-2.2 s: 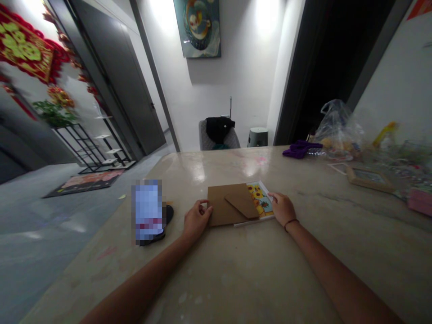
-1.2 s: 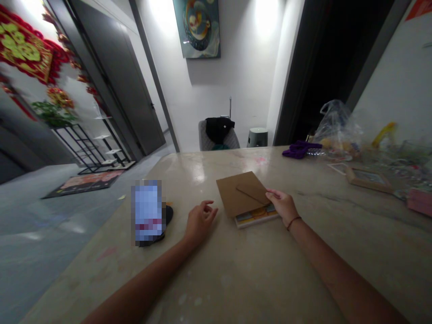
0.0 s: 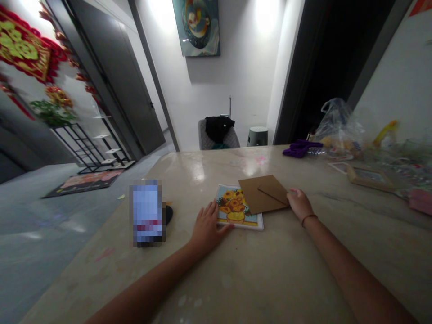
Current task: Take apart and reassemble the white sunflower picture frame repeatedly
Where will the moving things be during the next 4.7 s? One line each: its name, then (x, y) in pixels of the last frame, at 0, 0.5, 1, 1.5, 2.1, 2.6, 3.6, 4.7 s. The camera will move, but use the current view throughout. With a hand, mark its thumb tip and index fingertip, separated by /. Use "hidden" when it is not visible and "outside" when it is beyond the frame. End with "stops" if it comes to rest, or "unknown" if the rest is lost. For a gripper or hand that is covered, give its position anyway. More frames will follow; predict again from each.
brown backing board with stand: (263, 193) (279, 194) stops
sunflower picture sheet: (236, 206) (229, 202) (230, 201) (230, 201) (231, 200) (232, 199) (232, 198) (232, 191)
white picture frame: (238, 209) (231, 203) stops
left hand: (230, 224)/(220, 205) (225, 222)/(213, 205) (224, 221)/(214, 205) (217, 217)/(216, 209) (219, 218)/(214, 205) (220, 219)/(214, 204) (213, 207)/(214, 216) (229, 223)/(224, 222)
right hand: (288, 195)/(288, 189) (301, 195)/(303, 193) (265, 202)/(266, 191) (249, 208)/(249, 200) (242, 210)/(248, 200) (249, 207)/(249, 196) (250, 205)/(249, 201) (250, 206)/(242, 203)

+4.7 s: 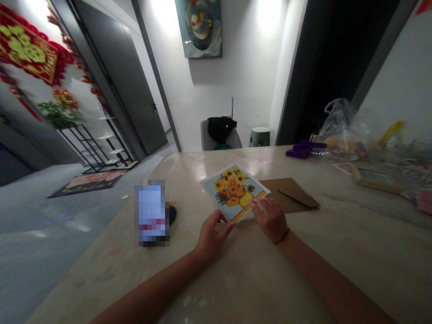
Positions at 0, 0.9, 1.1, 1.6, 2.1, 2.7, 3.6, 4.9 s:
brown backing board with stand: (285, 194) (285, 194) (285, 194) (285, 194) (285, 194) (282, 195) (243, 201) (239, 205)
sunflower picture sheet: (235, 192) (232, 187) (228, 184) (235, 198) (233, 200) (239, 200) hidden hidden
left hand: (233, 223)/(228, 223) (218, 208)/(216, 218) (212, 202)/(211, 212) (217, 211)/(209, 202) (218, 212)/(215, 202) (232, 223)/(221, 203) (234, 229)/(220, 196) (235, 228)/(224, 205)
right hand: (253, 207)/(246, 203) (255, 200)/(255, 202) (255, 200)/(254, 205) (259, 205)/(255, 201) (250, 207)/(250, 198) (288, 197)/(293, 189) (253, 202)/(251, 196) (247, 210)/(245, 204)

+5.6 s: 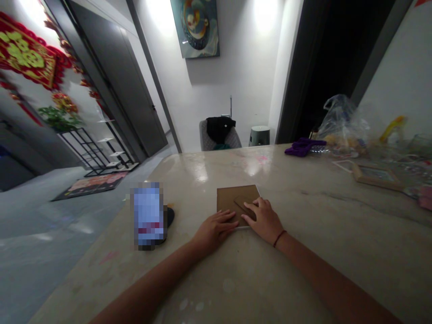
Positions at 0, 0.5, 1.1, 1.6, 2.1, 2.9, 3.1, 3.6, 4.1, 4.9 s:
brown backing board with stand: (238, 205) (238, 206) (232, 192) (229, 192) (228, 203) (218, 197) (208, 196) (228, 191) (228, 190) (241, 192)
white picture frame: (238, 207) (239, 207) (232, 192) (233, 194) (243, 199) (220, 201) (209, 198) (228, 192) (228, 192) (247, 191)
left hand: (233, 231)/(241, 224) (229, 224)/(221, 205) (220, 219)/(209, 193) (222, 221)/(219, 200) (222, 220)/(227, 213) (222, 219)/(229, 213) (219, 216)/(226, 217) (213, 211)/(218, 205) (208, 208)/(202, 193) (219, 210)/(225, 201)
right hand: (244, 215)/(244, 204) (259, 202)/(261, 203) (251, 205)/(251, 197) (236, 217)/(235, 210) (247, 202)/(247, 196) (269, 195)/(266, 194) (245, 213)/(242, 200) (249, 209)/(243, 202) (267, 206)/(264, 185) (245, 211)/(255, 188)

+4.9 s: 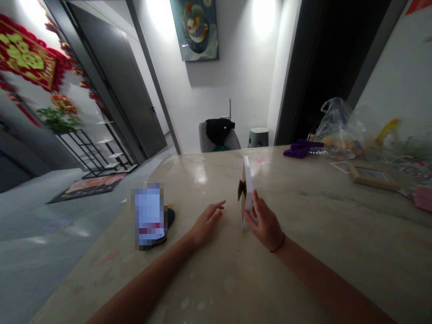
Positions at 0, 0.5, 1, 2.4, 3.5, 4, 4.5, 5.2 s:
brown backing board with stand: (242, 192) hidden hidden hidden hidden (228, 190) (225, 196) (235, 200)
sunflower picture sheet: hidden (236, 197) (235, 197) (232, 186) (236, 194) hidden hidden hidden
white picture frame: (247, 191) (236, 199) (235, 197) (232, 187) (237, 194) (227, 189) (224, 198) (235, 201)
left hand: (219, 210)/(226, 201) (219, 209)/(211, 196) (219, 218)/(218, 208) (215, 210)/(214, 199) (214, 214)/(221, 199) (225, 216)/(225, 213) (215, 205)/(223, 222) (221, 208)/(227, 206)
right hand: (245, 211)/(255, 188) (240, 220)/(233, 212) (255, 214)/(254, 205) (254, 205)/(254, 196) (242, 210)/(246, 203) (241, 210)/(241, 198) (236, 220)/(238, 203) (244, 212)/(250, 194)

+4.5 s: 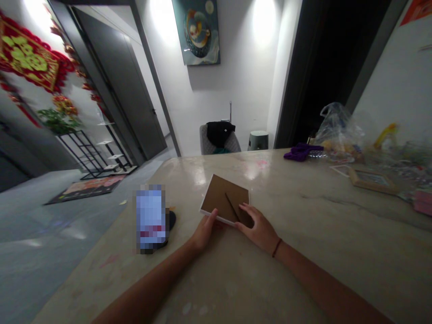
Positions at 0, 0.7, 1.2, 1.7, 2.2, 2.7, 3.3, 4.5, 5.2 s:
brown backing board with stand: (226, 199) (236, 202) (239, 203) (239, 205) (239, 205) (241, 207) (237, 206) (233, 207) (238, 208)
white picture frame: (225, 201) (236, 204) (239, 206) (239, 207) (239, 209) stops
left hand: (216, 208)/(225, 225) (222, 211)/(228, 209) (223, 210)/(226, 208) (224, 210)/(223, 205) (228, 221)/(225, 204) (221, 209)/(219, 211) (216, 208)/(217, 207) (212, 206)/(213, 207) (217, 209)/(217, 213)
right hand: (237, 223)/(239, 206) (245, 215)/(251, 197) (251, 209)/(252, 197) (251, 209)/(252, 197) (251, 208)/(253, 198) (260, 201)/(258, 197) (260, 201)/(256, 199) (262, 204)/(255, 202) (260, 203)/(260, 196)

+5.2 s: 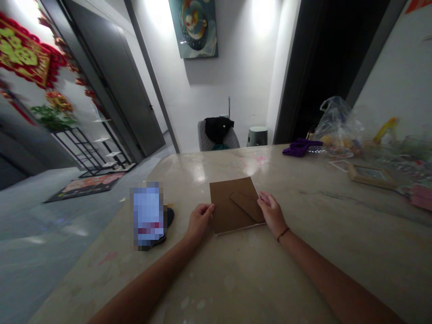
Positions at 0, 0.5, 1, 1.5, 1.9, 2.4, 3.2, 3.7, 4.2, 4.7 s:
brown backing board with stand: (236, 204) (234, 204) (234, 205) (236, 206) (236, 205) (235, 205) (227, 204) (239, 202) (294, 168) (280, 192)
white picture frame: (237, 208) (236, 207) (236, 210) (237, 211) (236, 210) (237, 209) (256, 214) (233, 209) stops
left hand: (215, 205)/(215, 210) (212, 205)/(213, 204) (214, 206)/(211, 201) (214, 207)/(214, 200) (214, 211)/(215, 202) (213, 206)/(216, 210) (207, 201)/(211, 203) (211, 204)/(216, 205) (214, 213)/(218, 207) (207, 215)/(216, 207)
right hand: (258, 199)/(258, 192) (257, 199)/(258, 193) (251, 203)/(252, 195) (245, 209)/(248, 202) (245, 208)/(249, 201) (245, 209)/(248, 202) (257, 200)/(252, 194) (259, 195)/(253, 199) (304, 182)/(302, 175) (272, 202)/(267, 199)

